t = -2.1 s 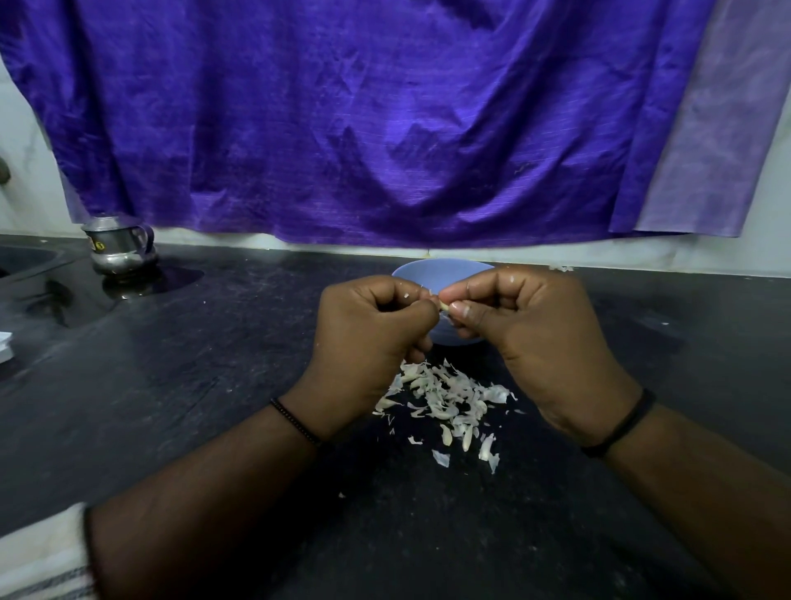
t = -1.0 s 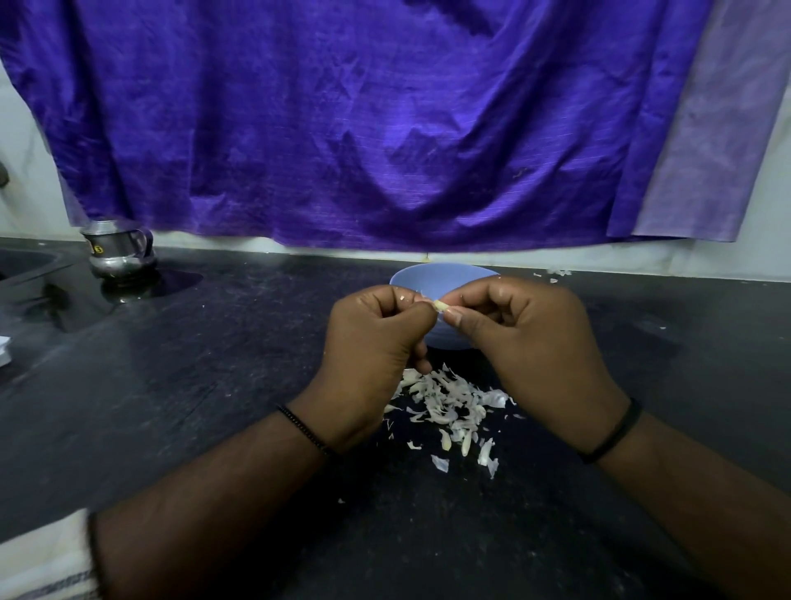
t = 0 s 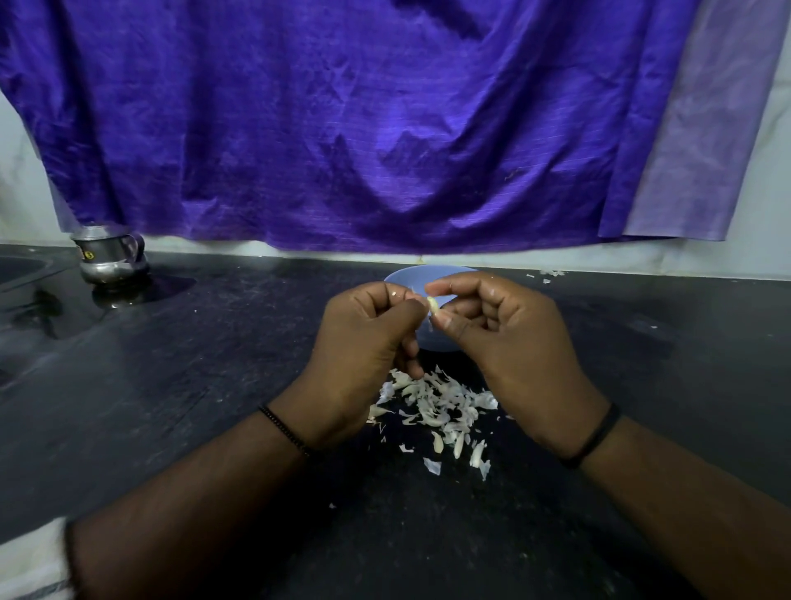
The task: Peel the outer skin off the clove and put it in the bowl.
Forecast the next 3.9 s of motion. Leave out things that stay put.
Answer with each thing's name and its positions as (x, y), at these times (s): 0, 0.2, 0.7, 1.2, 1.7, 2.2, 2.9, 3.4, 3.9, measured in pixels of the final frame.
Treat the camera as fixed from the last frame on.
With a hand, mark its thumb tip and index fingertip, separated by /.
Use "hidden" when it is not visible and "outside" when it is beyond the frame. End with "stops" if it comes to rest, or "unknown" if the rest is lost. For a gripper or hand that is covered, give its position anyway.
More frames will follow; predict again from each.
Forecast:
small garlic clove: (433, 304) (430, 314) (438, 311) (446, 286) (431, 304) (432, 311) (427, 304) (432, 308) (459, 292)
left hand: (419, 305)/(425, 316) (416, 312)/(424, 322) (415, 313)/(418, 331) (410, 292)/(418, 311) (418, 308)/(422, 316) (416, 314)/(420, 320) stops
right hand: (436, 314)/(427, 291) (427, 325)/(416, 298) (431, 318)/(437, 308) (446, 298)/(441, 267) (437, 314)/(430, 300) (436, 315)/(428, 305) (435, 312)/(426, 297) (439, 306)/(429, 306) (461, 294)/(447, 291)

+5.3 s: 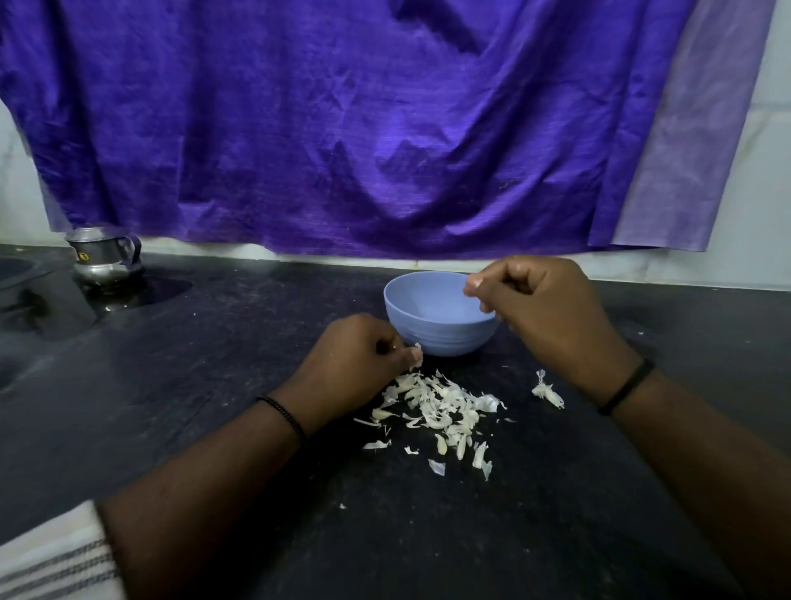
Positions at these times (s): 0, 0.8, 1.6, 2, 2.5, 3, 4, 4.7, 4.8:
thin garlic clove: hidden hidden (450, 368) (450, 351) (438, 335) (438, 336) (439, 320) (441, 321) (447, 320)
papery piece of garlic skin: (417, 356) (393, 359) (421, 348) (429, 346) hidden hidden hidden hidden hidden
left hand: (415, 349)/(397, 367) (379, 352)/(389, 355) (392, 351)/(409, 350) (433, 355)/(426, 345) (452, 350)/(437, 333) (435, 335)/(426, 336) (446, 332)/(451, 329) (434, 326)/(431, 325) (435, 327)/(430, 324)
right hand: (470, 278)/(470, 294) (413, 381)/(396, 382) (447, 372)/(443, 366) (451, 352)/(454, 347) (444, 330)/(443, 339) (435, 335)/(432, 347) (453, 312)/(455, 314) (435, 329)/(436, 312) (438, 325)/(450, 306)

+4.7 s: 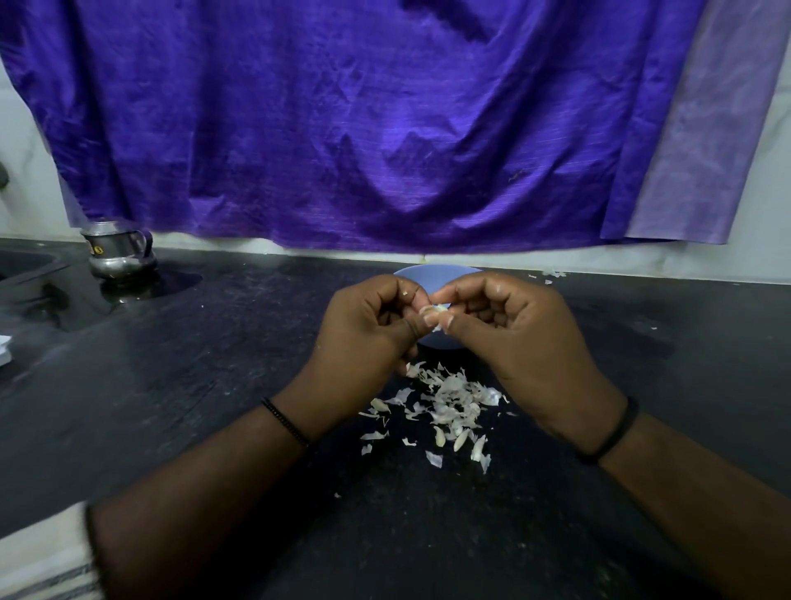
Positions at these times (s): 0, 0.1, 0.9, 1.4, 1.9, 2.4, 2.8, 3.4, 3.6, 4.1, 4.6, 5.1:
thin garlic clove: (439, 310) (446, 310) (448, 309) (448, 318) (444, 317) (442, 303) (447, 292) (459, 285) (457, 288) (449, 304) (445, 306) (442, 310)
left hand: (433, 316)/(430, 314) (434, 317)/(429, 314) (426, 316)/(431, 305) (435, 314)/(437, 296) (444, 323)/(437, 315) (440, 303)/(432, 308) (436, 305)/(440, 309) (434, 314)/(437, 320) (433, 311)/(439, 318) (434, 311)/(439, 307) (430, 320)/(437, 318) (433, 313)/(440, 311)
right hand: (432, 318)/(434, 301) (435, 314)/(447, 295) (446, 318)/(449, 293) (446, 325)/(451, 298) (449, 334)/(440, 314) (444, 323)/(439, 300) (447, 304)/(436, 281) (461, 293)/(455, 272) (460, 294)/(455, 276) (457, 303)/(450, 294) (454, 306)/(450, 296) (446, 314)/(443, 296)

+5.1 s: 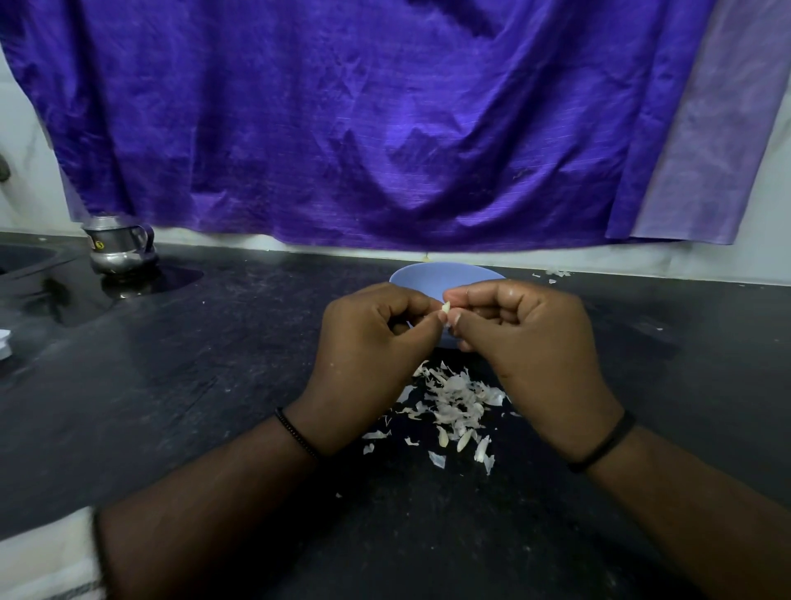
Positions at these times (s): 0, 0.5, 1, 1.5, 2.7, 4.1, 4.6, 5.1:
left hand: (437, 311)/(444, 310) (441, 310)/(445, 303) (446, 312)/(449, 308) (438, 313)/(447, 320) (439, 304)/(447, 316) (431, 305)/(441, 310) (437, 312)/(447, 332) (437, 314)/(448, 336)
right hand: (450, 313)/(447, 294) (453, 308)/(450, 286) (460, 306)/(501, 295) (461, 306)/(474, 291) (448, 304)/(467, 280) (446, 304)/(453, 304) (446, 323)/(457, 321) (459, 316)/(462, 320)

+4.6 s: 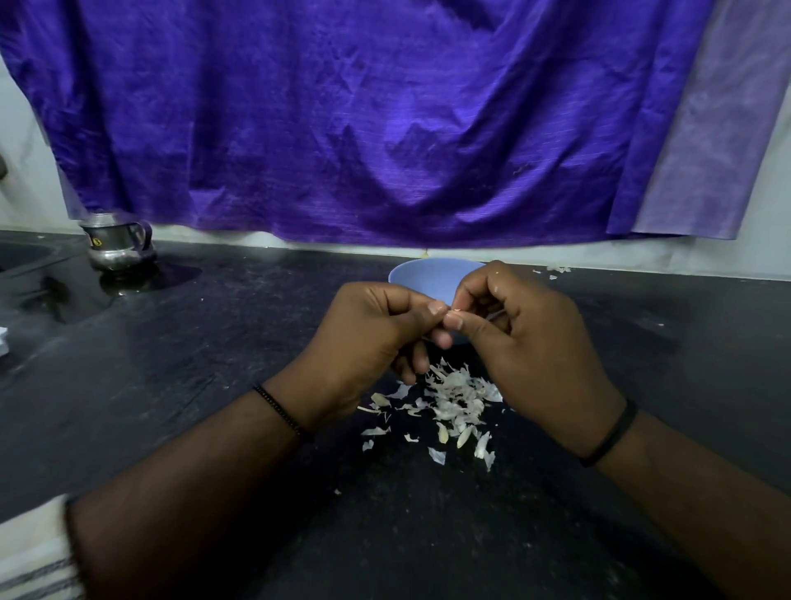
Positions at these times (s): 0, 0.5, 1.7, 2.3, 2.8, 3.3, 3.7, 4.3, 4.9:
left hand: (436, 308)/(446, 328) (436, 309)/(448, 332) (439, 304)/(434, 311) (443, 312)/(458, 305) (442, 308)/(437, 300) (436, 309)/(427, 300) (423, 309)/(424, 306) (419, 308)/(423, 304) (412, 312)/(423, 307)
right hand: (446, 319)/(456, 316) (459, 311)/(462, 315) (459, 301)/(452, 303) (455, 306)/(453, 303) (452, 305)/(442, 314) (447, 311)/(442, 310) stops

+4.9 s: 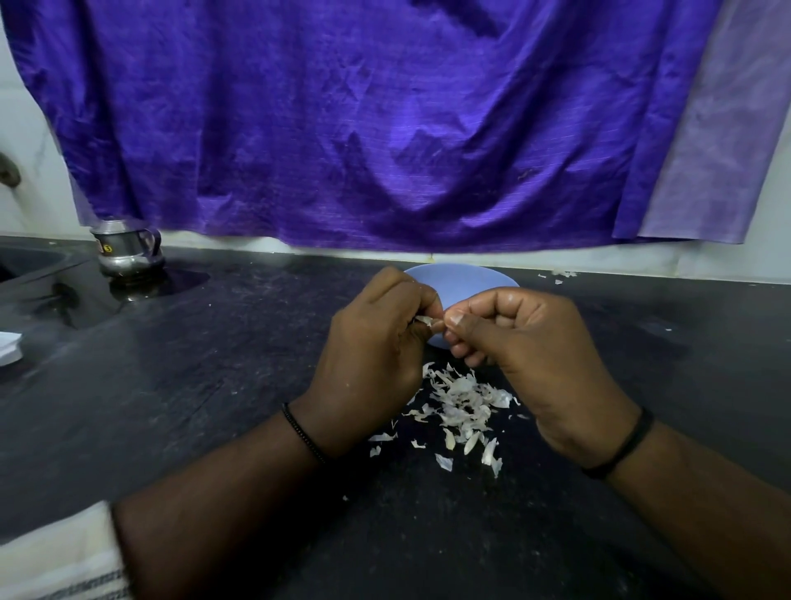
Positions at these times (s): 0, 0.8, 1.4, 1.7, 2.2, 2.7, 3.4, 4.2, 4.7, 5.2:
thin garlic clove: (444, 320) (447, 306) (462, 302) (460, 303) (454, 310) (453, 310) (453, 313) (460, 306) (479, 300) hidden
left hand: (418, 318)/(429, 313) (439, 307)/(451, 305) (445, 299)/(455, 302) (443, 299)/(450, 307) (437, 304)/(447, 318) (439, 303)/(449, 318) (444, 312)/(451, 326) (450, 309)/(457, 306) (427, 321)/(403, 341) (415, 320)/(401, 346)
right hand: (450, 316)/(446, 322) (449, 311)/(452, 304) (466, 303)/(463, 290) (462, 307)/(461, 292) (456, 318)/(455, 301) (457, 315)/(457, 301) (454, 311)/(455, 306) (465, 314)/(463, 303) (484, 299)/(483, 292) (486, 246)/(477, 248)

